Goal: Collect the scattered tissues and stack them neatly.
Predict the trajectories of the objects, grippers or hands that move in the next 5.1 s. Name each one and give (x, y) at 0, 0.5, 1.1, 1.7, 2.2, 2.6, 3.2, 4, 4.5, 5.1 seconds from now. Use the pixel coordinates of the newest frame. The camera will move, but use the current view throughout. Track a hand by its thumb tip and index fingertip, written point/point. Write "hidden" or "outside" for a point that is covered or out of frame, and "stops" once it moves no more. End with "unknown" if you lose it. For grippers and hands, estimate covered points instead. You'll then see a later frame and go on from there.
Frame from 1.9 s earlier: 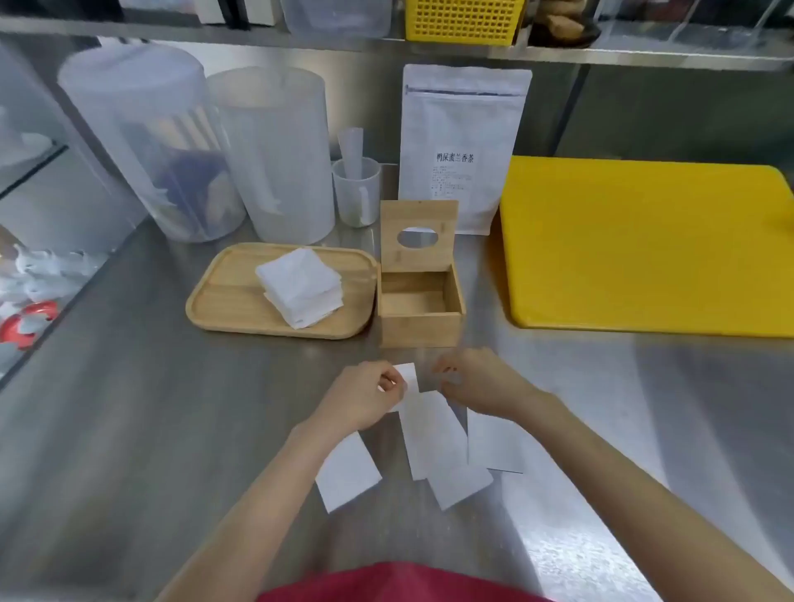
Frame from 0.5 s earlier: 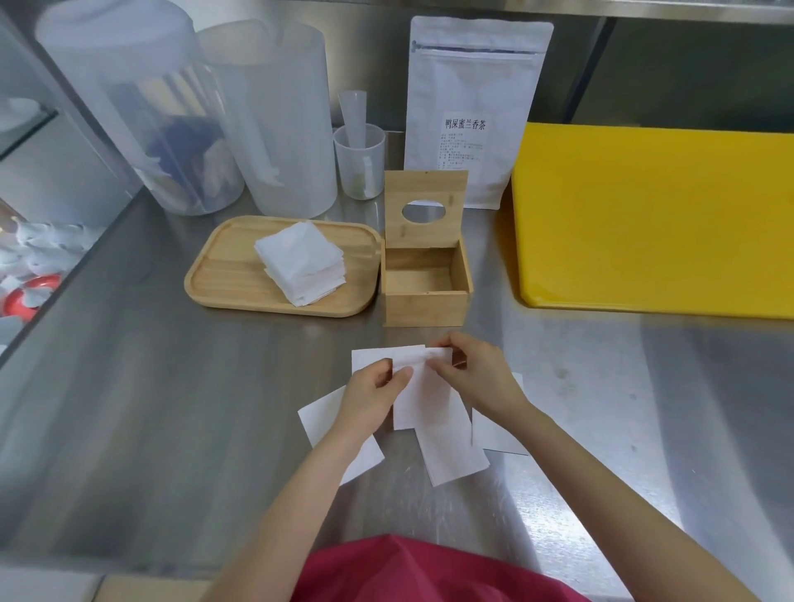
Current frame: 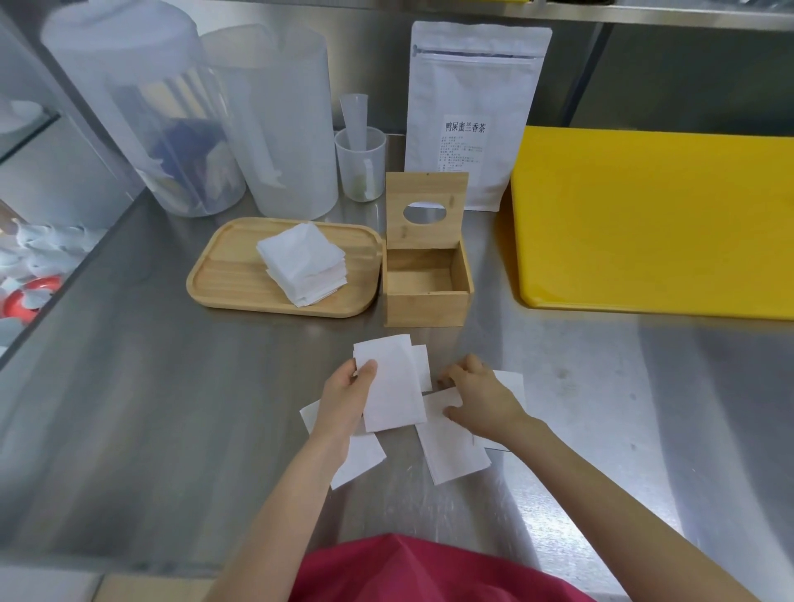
white tissue (base of gathered bunch): (390, 382) (381, 376) (398, 380) (402, 383) (399, 385) (398, 386) (388, 374) (384, 378) (382, 382) (347, 388)
white folded tissue: (452, 437) (436, 406) (412, 380) (406, 382) (400, 384) (400, 386) (388, 374) hidden hidden hidden
white folded tissue: (504, 403) (504, 403) (504, 403) (504, 403) (501, 410) (495, 414) (462, 360) (391, 379) (377, 378) (339, 383)
white folded tissue: (421, 367) (421, 367) (421, 367) (421, 367) (421, 367) (421, 367) (421, 367) (421, 367) (421, 367) (390, 370)
left hand: (373, 359)/(386, 365) (361, 360)/(376, 360) (381, 353)/(401, 363) (388, 364)/(403, 362) (381, 365)/(395, 363) (380, 368)/(395, 369) (368, 358)/(385, 356) (359, 345)/(387, 354) (366, 366)/(380, 355) (330, 376)/(342, 366)
right hand: (446, 402)/(442, 377) (446, 379)/(449, 383) (414, 345)/(416, 342) (447, 343)/(445, 343) (489, 385)/(498, 362) (489, 383)/(496, 377) (469, 338)/(453, 332) (389, 337)/(383, 330) (379, 336)/(377, 333) (397, 375)/(394, 334)

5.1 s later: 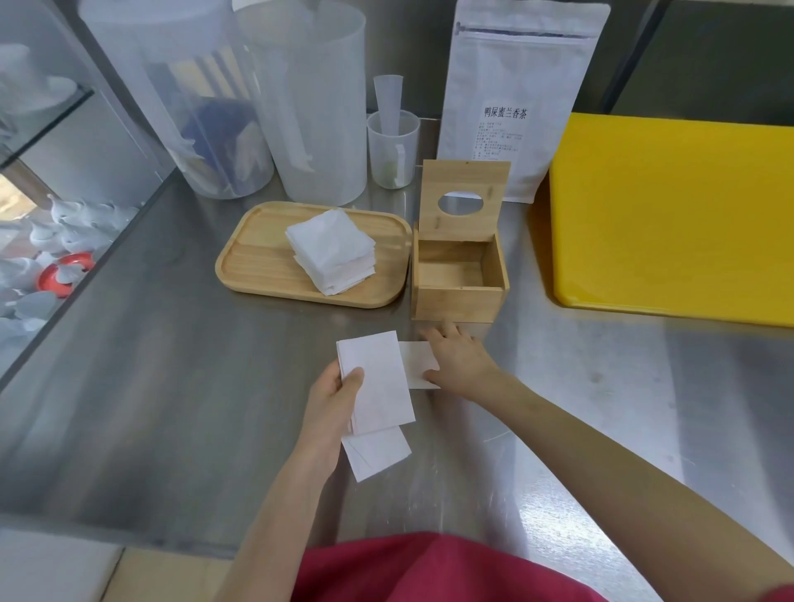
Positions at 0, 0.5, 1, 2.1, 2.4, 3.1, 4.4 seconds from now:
white tissue (base of gathered bunch): (376, 382) (363, 383) (358, 383) (302, 382) (296, 383) (350, 395) (394, 361)
white folded tissue: (418, 365) (416, 360) (365, 373) (298, 384) (291, 385) hidden hidden
white folded tissue: (373, 447) (373, 447) (373, 447) (370, 428) (368, 430) (362, 359) (395, 361)
left hand: (358, 369)/(371, 359) (344, 374)/(358, 363) (347, 366)/(362, 357) (284, 377)/(293, 364) (279, 380)/(287, 365) (331, 367)/(345, 357) (384, 362)/(395, 338)
right hand: (424, 370)/(422, 328) (417, 362)/(422, 342) (381, 364)/(390, 371) (371, 416)/(378, 378) (375, 417)/(386, 419) (374, 348)/(379, 357) (419, 362)/(403, 346)

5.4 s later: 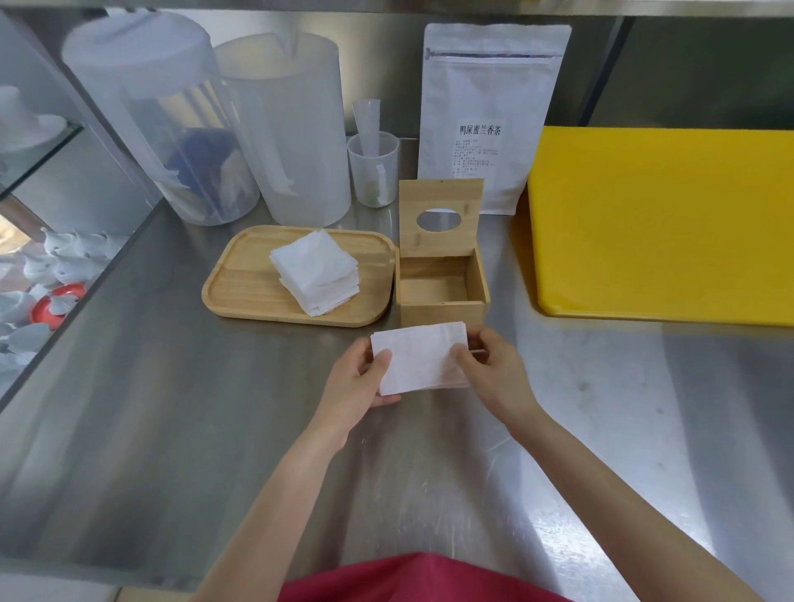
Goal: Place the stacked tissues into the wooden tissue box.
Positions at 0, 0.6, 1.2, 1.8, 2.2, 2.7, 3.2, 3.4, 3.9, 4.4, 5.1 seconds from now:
white tissue (base of gathered bunch): (421, 357) (445, 271) (440, 287) (438, 294) (434, 287) stops
white folded tissue: (421, 357) (444, 273) (439, 288) (438, 296) (426, 292) hidden hidden hidden hidden hidden hidden
thick stack of white tissues: (315, 272) (315, 272) (315, 272) (315, 272) (315, 272) (318, 271) (318, 278) (322, 279) (324, 276) (307, 254) (358, 256)
left hand: (386, 348)/(393, 336) (414, 260)/(407, 258) (410, 274)/(407, 267) (421, 284)/(418, 264) (384, 250)/(388, 242) (299, 262)/(289, 263) (299, 265)/(303, 272) (302, 266)/(304, 271) (317, 267)/(312, 271) (296, 246)/(299, 245) (350, 258)/(350, 241)
right hand: (457, 339)/(449, 328) (474, 254)/(478, 242) (471, 277)/(466, 269) (465, 282)/(462, 279) (423, 256)/(417, 246) (344, 262)/(352, 243) (321, 273)/(341, 268) (322, 280)/(344, 271) (324, 281)/(344, 265) (303, 257)/(347, 234) (375, 267)/(362, 262)

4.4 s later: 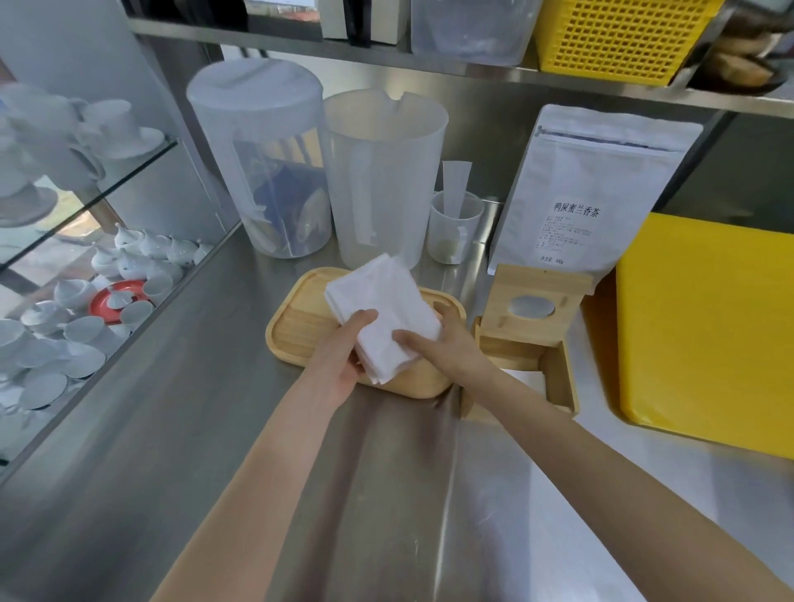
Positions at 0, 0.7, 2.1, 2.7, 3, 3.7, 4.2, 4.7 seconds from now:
thick stack of white tissues: (382, 315) (457, 352) (528, 409) (531, 404) (541, 364) (532, 361) (526, 368) (538, 368)
left hand: (380, 314)/(380, 310) (455, 358)/(445, 326) (502, 379)/(505, 370) (505, 370)/(503, 362) (519, 340)/(505, 342) (513, 335)/(495, 335) (512, 349)/(474, 326) (517, 348)/(498, 308)
right hand: (387, 329)/(427, 302) (480, 371)/(464, 361) (559, 395)/(540, 378) (564, 384)/(549, 379) (567, 348)/(560, 358) (557, 344)/(570, 352) (547, 363)/(568, 357) (557, 363)/(573, 321)

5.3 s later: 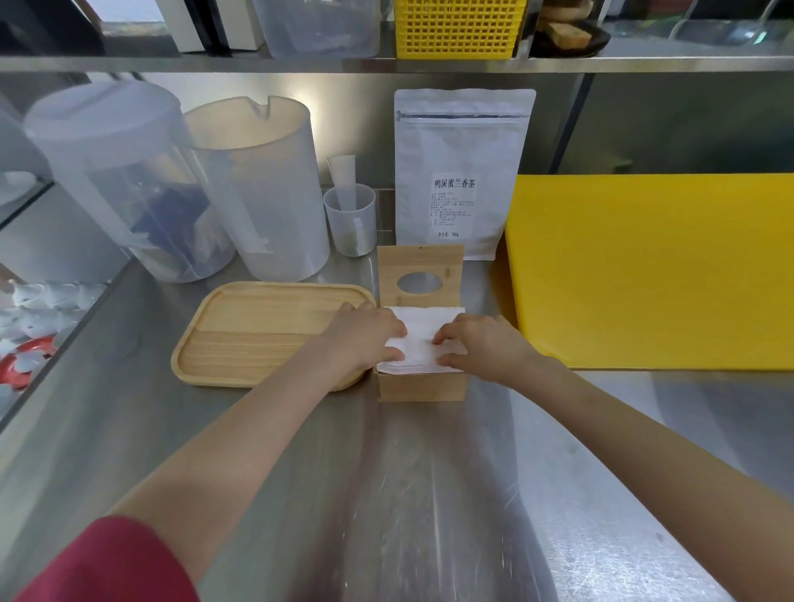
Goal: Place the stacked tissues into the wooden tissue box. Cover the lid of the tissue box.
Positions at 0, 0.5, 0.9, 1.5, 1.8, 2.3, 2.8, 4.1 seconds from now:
wooden tissue box lid with oval hole: (419, 281) (419, 281) (419, 281) (419, 281) (419, 281) (420, 282) (419, 292) (420, 339)
left hand: (404, 346)/(407, 322) (404, 352)/(409, 321) (401, 362)/(397, 328) (389, 357)/(387, 332) (398, 351)/(396, 321) (390, 264)/(380, 226) (387, 274)/(387, 272) (381, 374)/(398, 352)
right hand: (434, 351)/(430, 332) (433, 338)/(425, 319) (439, 361)/(434, 334) (450, 360)/(445, 340) (441, 354)/(433, 329) (459, 249)/(449, 225) (461, 268)/(451, 266) (460, 383)/(448, 365)

